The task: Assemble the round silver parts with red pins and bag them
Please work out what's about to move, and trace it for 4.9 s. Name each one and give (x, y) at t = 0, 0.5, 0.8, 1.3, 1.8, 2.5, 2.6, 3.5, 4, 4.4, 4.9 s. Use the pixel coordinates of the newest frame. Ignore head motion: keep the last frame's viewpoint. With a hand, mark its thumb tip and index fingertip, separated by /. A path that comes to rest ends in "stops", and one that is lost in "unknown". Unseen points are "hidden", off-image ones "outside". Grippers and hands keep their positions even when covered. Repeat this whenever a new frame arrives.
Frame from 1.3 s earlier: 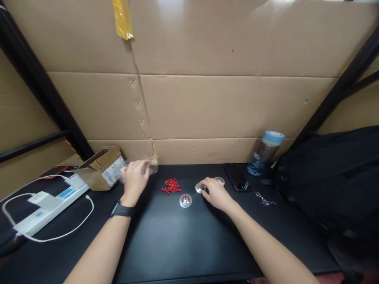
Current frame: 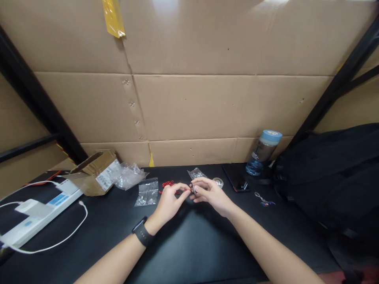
round silver disc with red pin: (194, 190) (207, 187) (206, 189) (198, 191) (193, 187) hidden hidden (192, 188) (169, 178) (153, 170) (153, 170)
round silver disc with red pin: (195, 190) (209, 186) (209, 187) (201, 191) hidden hidden hidden (194, 188) hidden hidden hidden
small clear zip bag: (197, 174) (197, 174) (194, 180) (192, 182) (193, 190) (192, 187) (193, 185) (192, 189) (155, 171) (151, 170) (151, 170)
left hand: (189, 190)/(191, 191) (198, 206)/(203, 190) (199, 209)/(203, 195) (193, 208)/(199, 199) (187, 213)/(198, 208) (186, 191)/(186, 193) (184, 191)/(186, 192) (187, 190)/(189, 188) (155, 165)/(152, 161) (175, 193)/(176, 191) (182, 189)/(181, 190)
right hand: (195, 187)/(192, 183) (205, 185)/(205, 184) (205, 186)/(205, 185) (203, 195)/(201, 191) (196, 189)/(197, 184) (199, 189)/(200, 192) (199, 187)/(200, 189) (196, 185)/(194, 187) (208, 180)/(206, 177) (218, 186)/(212, 180) (212, 187)/(208, 178)

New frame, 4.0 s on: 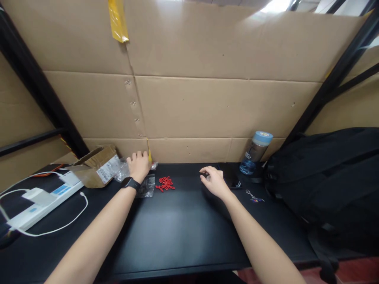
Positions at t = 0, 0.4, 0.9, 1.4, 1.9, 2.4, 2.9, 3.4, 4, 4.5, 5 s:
round silver disc with red pin: (166, 173) (151, 166) stops
round silver disc: (205, 174) (211, 179) (206, 177) (179, 182) (179, 183) (179, 183) (180, 182) (180, 182) (185, 189) (183, 183) (183, 183)
small red pin: hidden hidden (176, 183) (179, 183) (179, 184) (180, 184) (181, 184) (182, 183) (186, 182) stops
left hand: (152, 161)/(150, 157) (170, 187)/(172, 185) (176, 183)/(176, 184) (181, 184)/(182, 185) (180, 186)/(182, 187) (180, 185)/(181, 186) (180, 185)/(182, 186) (179, 184)/(181, 186) (185, 192)/(188, 187) (166, 186)/(168, 185) (171, 183)/(172, 186)
right hand: (202, 177)/(200, 173) (212, 183)/(206, 177) (205, 182)/(202, 175) (180, 190)/(181, 181) (179, 192)/(183, 180) (180, 193)/(184, 181) (180, 192)/(186, 181) (182, 186)/(184, 184) (188, 186)/(188, 189) (210, 182)/(206, 175) (213, 183)/(208, 178)

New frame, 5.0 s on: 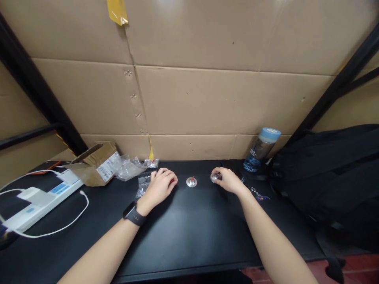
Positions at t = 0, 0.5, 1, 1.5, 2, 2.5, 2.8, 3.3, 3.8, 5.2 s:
round silver disc: (191, 182) (191, 182) (191, 182) (191, 182) (191, 182) (191, 182) (191, 182) (195, 181) (195, 177) (192, 173)
round silver disc: (216, 177) (192, 177) (187, 180) (186, 183) (188, 183) (192, 185) (193, 192) (205, 192) (205, 193) (196, 173)
small red pin: (193, 179) hidden hidden hidden hidden hidden hidden hidden (191, 176) (190, 169)
small red pin: (176, 181) (183, 179) (184, 181) hidden hidden hidden hidden (207, 190) hidden hidden
left hand: (176, 181)/(176, 184) (183, 181)/(184, 179) (184, 181)/(186, 184) (182, 182)/(185, 184) (184, 183)/(186, 186) (188, 186)/(191, 182) (191, 194)/(194, 189) (193, 189)/(198, 181) (185, 189)/(196, 177) (186, 180)/(192, 169)
right hand: (217, 180)/(213, 176) (195, 183)/(193, 174) (188, 189)/(188, 178) (186, 189)/(189, 183) (190, 186)/(188, 189) (193, 188)/(193, 191) (195, 189)/(195, 192) (207, 193)/(203, 188) (209, 191)/(208, 191) (199, 174)/(199, 176)

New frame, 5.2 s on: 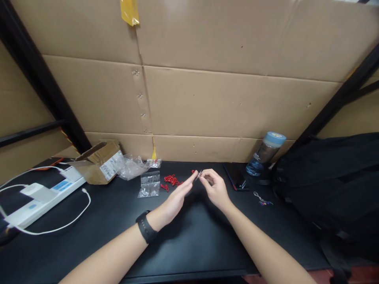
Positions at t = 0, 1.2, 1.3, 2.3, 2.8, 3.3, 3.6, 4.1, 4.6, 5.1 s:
small clear zip bag: (150, 185) (150, 187) (152, 186) (209, 216) (201, 190) (197, 186) (195, 186) (195, 186) (196, 187) (199, 189)
round silver disc: (197, 176) (200, 177) (201, 176) (218, 167) (213, 181) (210, 193) (209, 193) (203, 194) (199, 186) (197, 184)
round silver disc: (200, 175) (201, 178) (202, 177) (218, 168) (216, 181) (211, 193) (210, 192) (204, 192) hidden hidden
small red pin: (194, 171) (195, 174) (196, 173) (212, 165) (212, 178) hidden hidden hidden hidden hidden
small red pin: hidden hidden hidden hidden (218, 182) (213, 192) (210, 190) hidden hidden hidden
left hand: (190, 182)/(195, 171) (150, 176)/(151, 176) (153, 173)/(154, 176) (209, 224)/(212, 222) (201, 214)/(209, 207) (199, 211)/(207, 201) (198, 211)/(206, 202) (197, 213)/(205, 203) (196, 214)/(206, 205) (189, 192)/(196, 186)
right hand: (202, 176)/(202, 178) (200, 179)/(200, 171) (201, 178)/(201, 170) (215, 170)/(216, 161) (213, 188)/(209, 181) (210, 199)/(209, 197) (207, 197)/(206, 193) (209, 196)/(202, 192) (203, 189)/(202, 183) (208, 186)/(204, 184)

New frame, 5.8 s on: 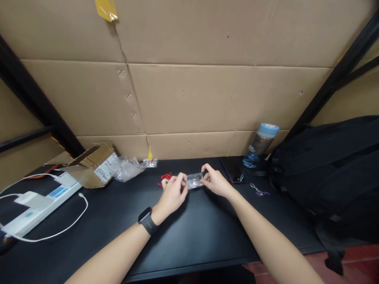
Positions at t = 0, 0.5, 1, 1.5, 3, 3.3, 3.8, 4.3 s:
small clear zip bag: (195, 181) (196, 183) (191, 180) (163, 166) (162, 162) stops
round silver disc: (194, 182) (195, 184) (191, 179) (164, 167) (163, 163) stops
round silver disc: hidden hidden hidden hidden (210, 174) (188, 180) stops
left hand: (187, 186)/(189, 181) (193, 190)/(193, 183) (189, 181)/(189, 179) (158, 167)/(158, 159) (185, 183)/(184, 185) stops
right hand: (201, 181)/(200, 174) (201, 188)/(194, 182) (198, 175)/(195, 175) (201, 177)/(197, 173) (210, 179)/(206, 173) (190, 189)/(189, 177) (185, 192)/(190, 182) (192, 183)/(190, 186)

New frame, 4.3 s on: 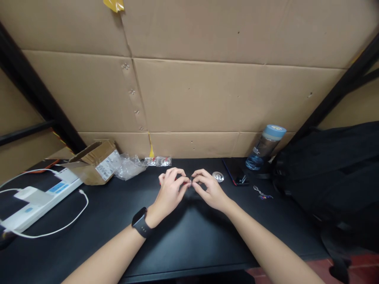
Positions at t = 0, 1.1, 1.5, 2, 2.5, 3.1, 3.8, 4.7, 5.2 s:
round silver disc: (191, 183) (193, 185) (195, 182) (190, 182) (189, 180) (191, 183) (186, 186) (201, 190) (201, 190)
small red pin: hidden hidden (194, 186) hidden hidden hidden (192, 188) (202, 189) (202, 189)
left hand: (188, 183)/(189, 183) (193, 192)/(195, 179) (193, 186)/(193, 187) (187, 183)/(190, 184) (186, 182)/(188, 182) (185, 182)/(188, 183) (189, 193)/(190, 182) (183, 186)/(187, 190) (188, 193)/(187, 194)
right hand: (195, 184)/(193, 186) (197, 188)/(199, 190) (197, 183)/(198, 187) (192, 189)/(191, 177) (191, 185)/(195, 180) (194, 183)/(191, 187) (194, 186)/(196, 190) (218, 181)/(213, 173) (220, 182)/(215, 175)

